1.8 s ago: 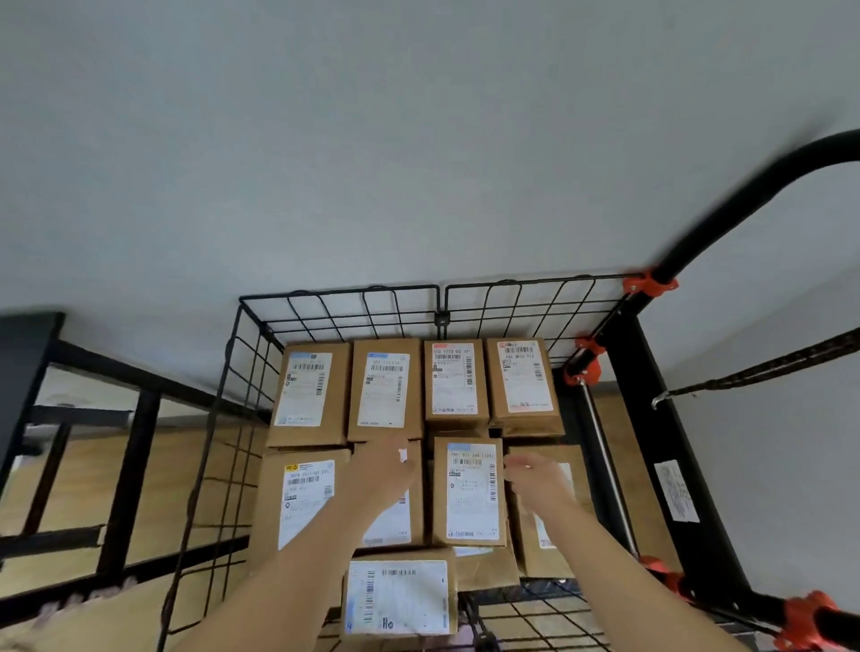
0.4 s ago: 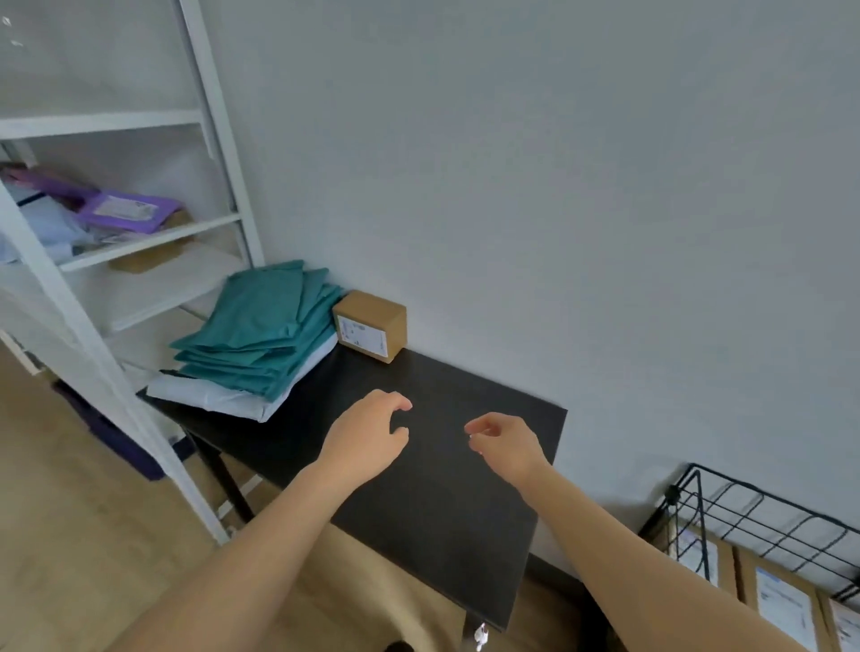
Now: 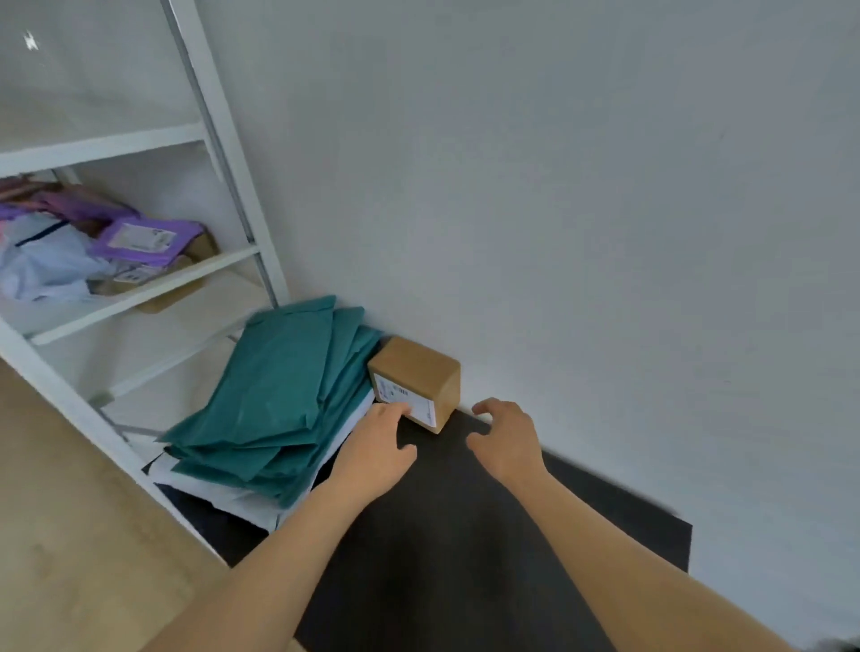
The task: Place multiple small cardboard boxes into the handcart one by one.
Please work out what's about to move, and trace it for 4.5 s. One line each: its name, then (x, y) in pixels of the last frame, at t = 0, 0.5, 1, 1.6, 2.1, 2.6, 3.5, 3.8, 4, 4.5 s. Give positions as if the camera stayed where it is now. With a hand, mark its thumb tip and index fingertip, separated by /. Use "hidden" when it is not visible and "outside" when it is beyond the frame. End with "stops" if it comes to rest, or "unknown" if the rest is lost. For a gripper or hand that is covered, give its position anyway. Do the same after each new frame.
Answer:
small cardboard box with white label: (415, 382) (412, 376) (410, 396) (438, 461) (535, 549) outside outside outside outside outside
left hand: (415, 439)/(411, 397) (404, 405)/(390, 382) (398, 428)/(386, 406) (421, 448)/(414, 446) (519, 533)/(502, 506) outside outside outside outside outside
right hand: (476, 432)/(475, 403) (427, 396)/(442, 370) (417, 415)/(446, 391) (466, 488)/(479, 484) outside/(578, 617) outside unknown

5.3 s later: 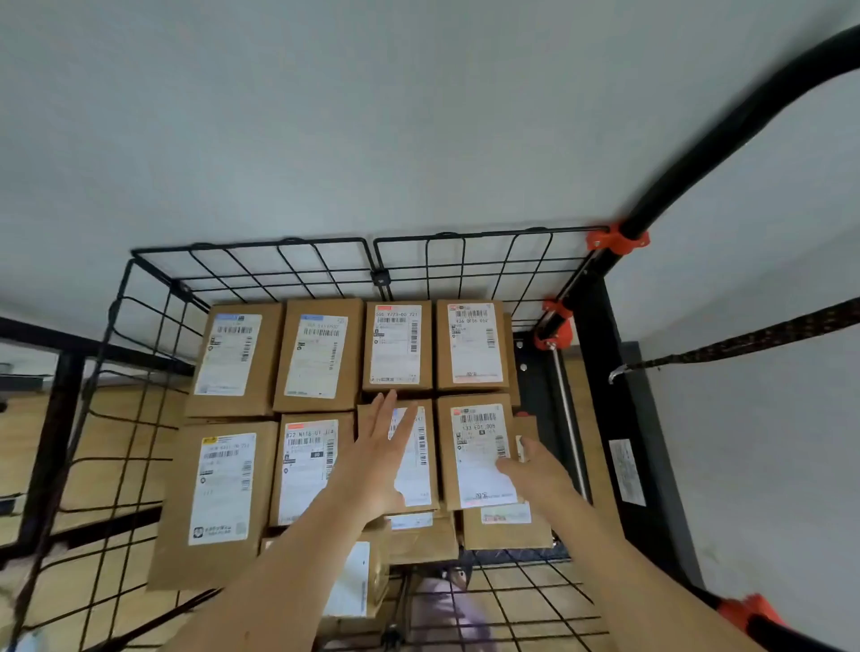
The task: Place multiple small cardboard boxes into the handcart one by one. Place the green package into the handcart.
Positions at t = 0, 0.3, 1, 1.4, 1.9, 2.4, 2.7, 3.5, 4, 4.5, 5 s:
left hand: (400, 488)/(412, 395) (360, 482)/(372, 404) outside outside outside outside outside outside outside outside outside
right hand: (496, 462)/(512, 437) (491, 470)/(501, 434) outside outside outside outside outside outside outside outside outside

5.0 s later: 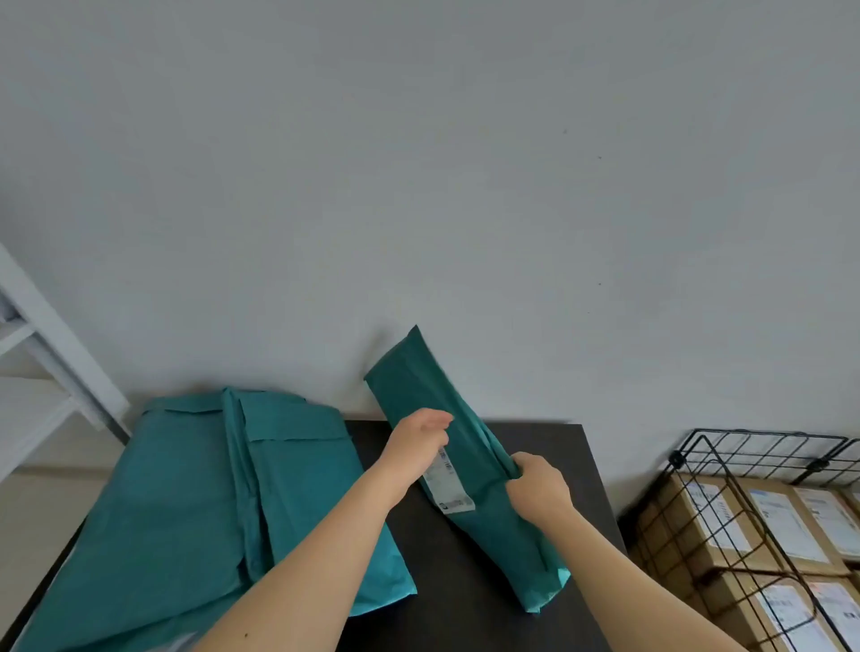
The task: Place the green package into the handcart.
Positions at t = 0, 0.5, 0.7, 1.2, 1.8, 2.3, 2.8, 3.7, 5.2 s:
green mailer package with red-marked label: (500, 477) (565, 528) (569, 544) (583, 555) (680, 577) outside outside outside outside
green mailer package with yellow-marked label: (457, 464) (493, 507) (493, 514) (509, 516) (565, 533) (723, 581) (858, 533) (796, 591) (770, 560)
left hand: (442, 435)/(452, 413) (462, 505)/(445, 501) (473, 521)/(448, 515) (494, 523)/(482, 510) (534, 542)/(536, 527) (715, 607)/(708, 571) outside (807, 598)/(756, 541) (855, 533)/(823, 501)
right hand: (520, 487)/(501, 474) (568, 512)/(558, 509) (562, 514)/(556, 511) (597, 523)/(581, 518) (728, 612)/(700, 581) outside outside outside outside/(826, 504)

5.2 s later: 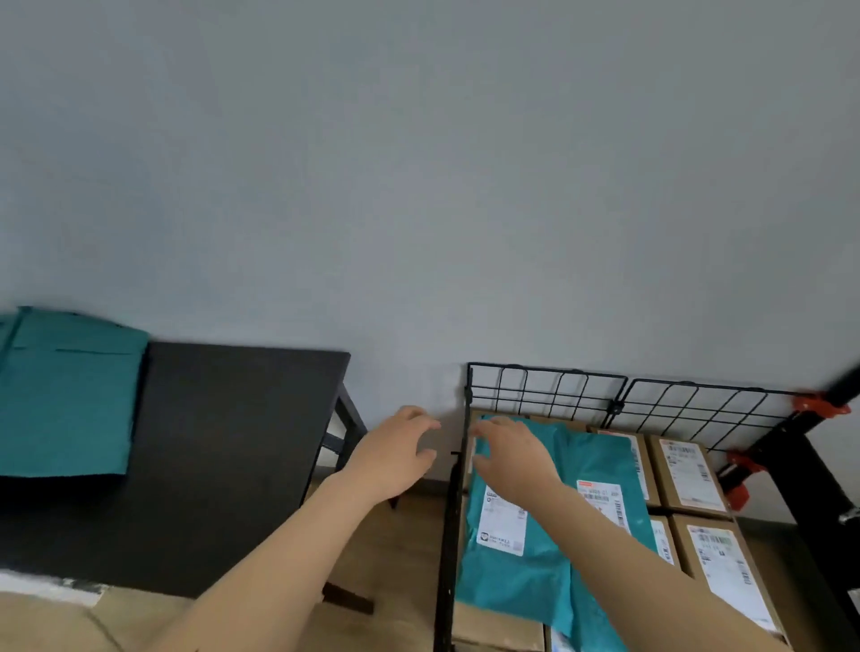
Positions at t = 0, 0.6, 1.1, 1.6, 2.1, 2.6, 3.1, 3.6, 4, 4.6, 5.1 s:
green mailer package with yellow-marked label: (70, 397) (70, 397) (70, 397) (70, 397) (75, 395) (100, 376) (199, 388) (229, 400) (236, 411) (235, 416) (269, 425)
crinkled green mailer package: outside outside outside outside outside (16, 371) (105, 387) (155, 398) (165, 398) (134, 420) (157, 414)
left hand: (438, 442)/(444, 416) (79, 444)/(98, 415) outside outside outside (6, 352)/(6, 342) (104, 344)/(129, 325) (108, 383)/(107, 375) (147, 387)/(141, 406) (111, 405)/(120, 397) (149, 393)/(167, 379)
right hand: (480, 448)/(469, 423) (153, 447)/(153, 427) (46, 406)/(47, 394) (31, 381)/(43, 364) outside/(42, 360) (53, 372)/(64, 376) (194, 363)/(183, 361) (209, 387)/(231, 378) (214, 405)/(235, 403) (243, 410)/(247, 399) (276, 434)/(287, 421)

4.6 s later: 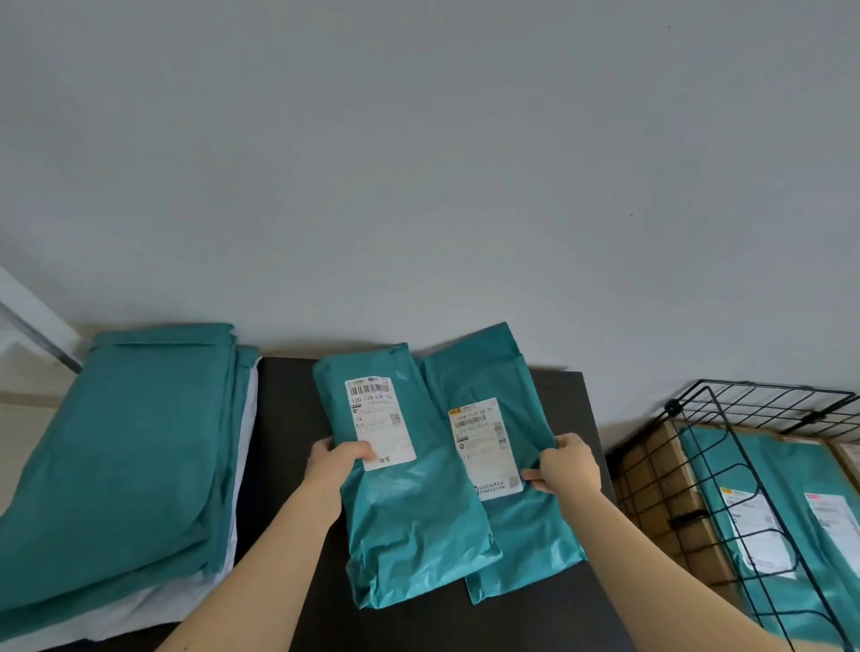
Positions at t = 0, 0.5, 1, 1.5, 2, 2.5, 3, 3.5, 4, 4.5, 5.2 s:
green mailer package with yellow-marked label: (504, 457) (626, 486) outside outside outside outside outside outside outside stops
crinkled green mailer package: (400, 473) (497, 480) (804, 584) outside outside outside outside outside stops
left hand: (377, 458)/(352, 439) (485, 453)/(465, 426) (781, 548)/(728, 505) outside outside outside outside/(835, 516) outside/(825, 484) outside/(836, 496) outside outside
right hand: (554, 459)/(545, 444) (703, 507)/(692, 486) outside outside outside outside outside outside outside outside outside

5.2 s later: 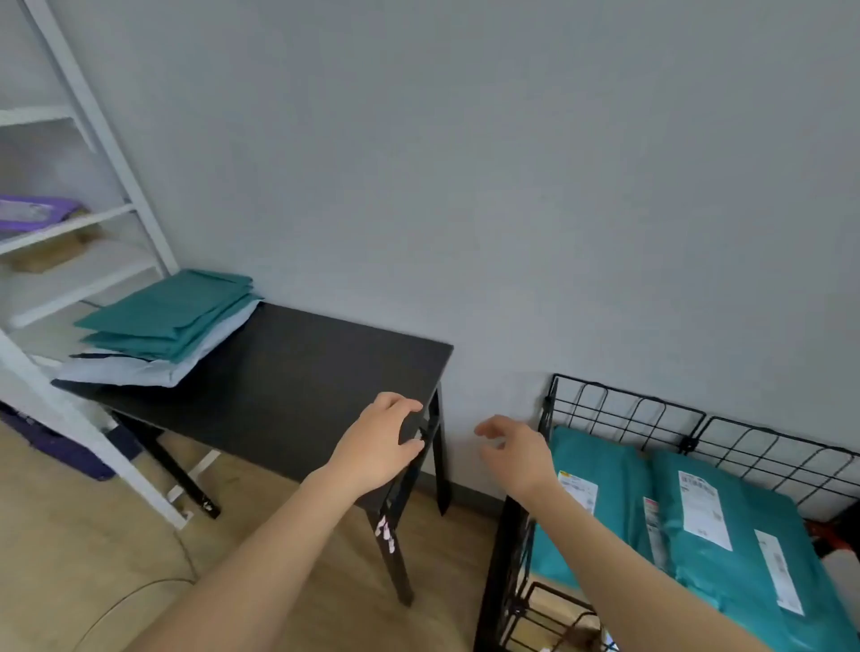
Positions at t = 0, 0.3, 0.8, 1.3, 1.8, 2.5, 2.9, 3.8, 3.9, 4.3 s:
green mailer package: (168, 304) (168, 304) (168, 304) (168, 304) (156, 304) (186, 292) (235, 301) (298, 376) stops
green mailer package with red-marked label: hidden hidden hidden hidden (131, 343) (158, 295) (203, 302) (257, 349) (253, 351) (259, 355)
left hand: (423, 433)/(425, 398) (310, 418)/(311, 382) (171, 348)/(169, 322) (124, 295)/(123, 280) (128, 294)/(124, 304) (147, 286)/(164, 289) (194, 290)/(202, 286) (251, 337)/(243, 337) (255, 334)/(244, 332) (261, 343)/(240, 332)
right hand: (487, 441)/(474, 425) (372, 410)/(363, 398) (228, 339)/(221, 333) (194, 296)/(189, 293) (165, 297)/(167, 294) (144, 294)/(186, 299) (229, 306)/(222, 309) (310, 339)/(322, 337) (312, 343)/(323, 341) (311, 349)/(334, 345)

